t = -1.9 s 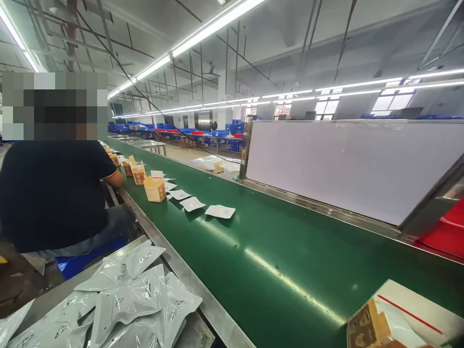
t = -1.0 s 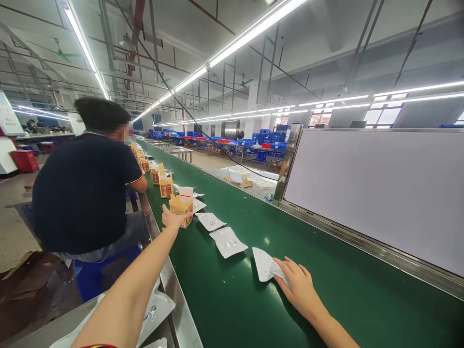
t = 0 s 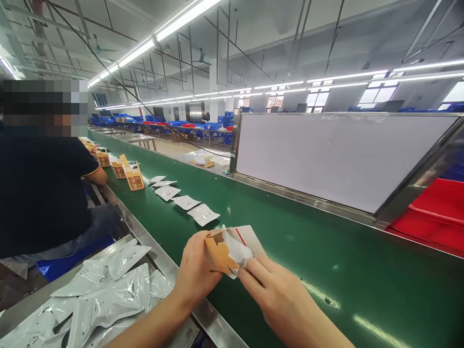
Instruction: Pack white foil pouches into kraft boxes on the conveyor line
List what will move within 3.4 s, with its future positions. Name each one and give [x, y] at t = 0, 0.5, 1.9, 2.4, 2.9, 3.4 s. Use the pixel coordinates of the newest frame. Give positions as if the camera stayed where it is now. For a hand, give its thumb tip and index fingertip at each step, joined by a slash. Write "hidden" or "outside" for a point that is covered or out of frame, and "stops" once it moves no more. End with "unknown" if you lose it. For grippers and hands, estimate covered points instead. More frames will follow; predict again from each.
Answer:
white foil pouch: [238, 251] [270, 307] hidden hidden hidden hidden
kraft box: [225, 251] [248, 289] [304, 347] hidden hidden hidden
white foil pouch: [204, 215] [204, 215] [204, 215] [204, 215] [204, 215] [226, 231]
white foil pouch: [167, 192] [167, 192] [167, 192] [167, 192] [167, 192] [200, 208]
left hand: [214, 265]/[214, 238] [242, 312]/[238, 276] outside/[281, 305] outside [207, 221]/[204, 200] [214, 222]/[214, 218]
right hand: [264, 281]/[244, 285] [316, 323]/[283, 333] outside unknown

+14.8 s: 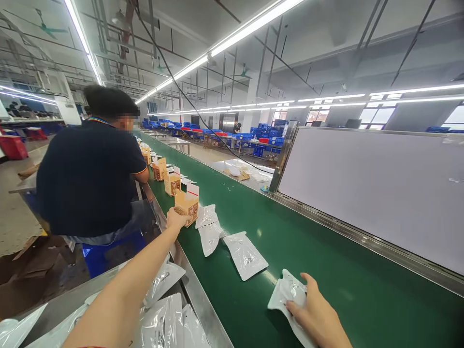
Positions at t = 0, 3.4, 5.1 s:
kraft box: [172, 182] [284, 335] hidden
white foil pouch: [245, 255] outside hidden
left hand: [193, 218]/[180, 205] [259, 342]/[257, 290] [192, 216]/[168, 203]
right hand: [296, 298]/[300, 276] outside unknown

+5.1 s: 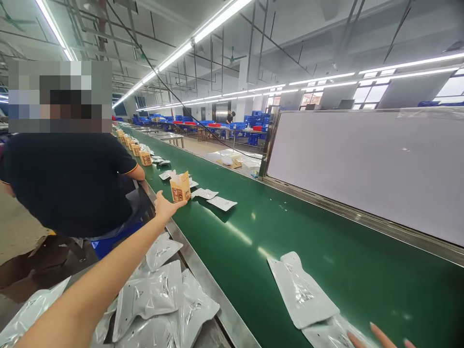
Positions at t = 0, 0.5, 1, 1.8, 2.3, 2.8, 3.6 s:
kraft box: [181, 187] [218, 226] [269, 280] outside hidden hidden hidden
white foil pouch: [334, 335] [300, 304] [275, 281] hidden hidden hidden hidden
white foil pouch: [301, 288] [301, 288] [301, 288] [301, 288] outside outside [259, 237]
white foil pouch: hidden hidden hidden hidden [216, 202] [216, 202] [197, 194]

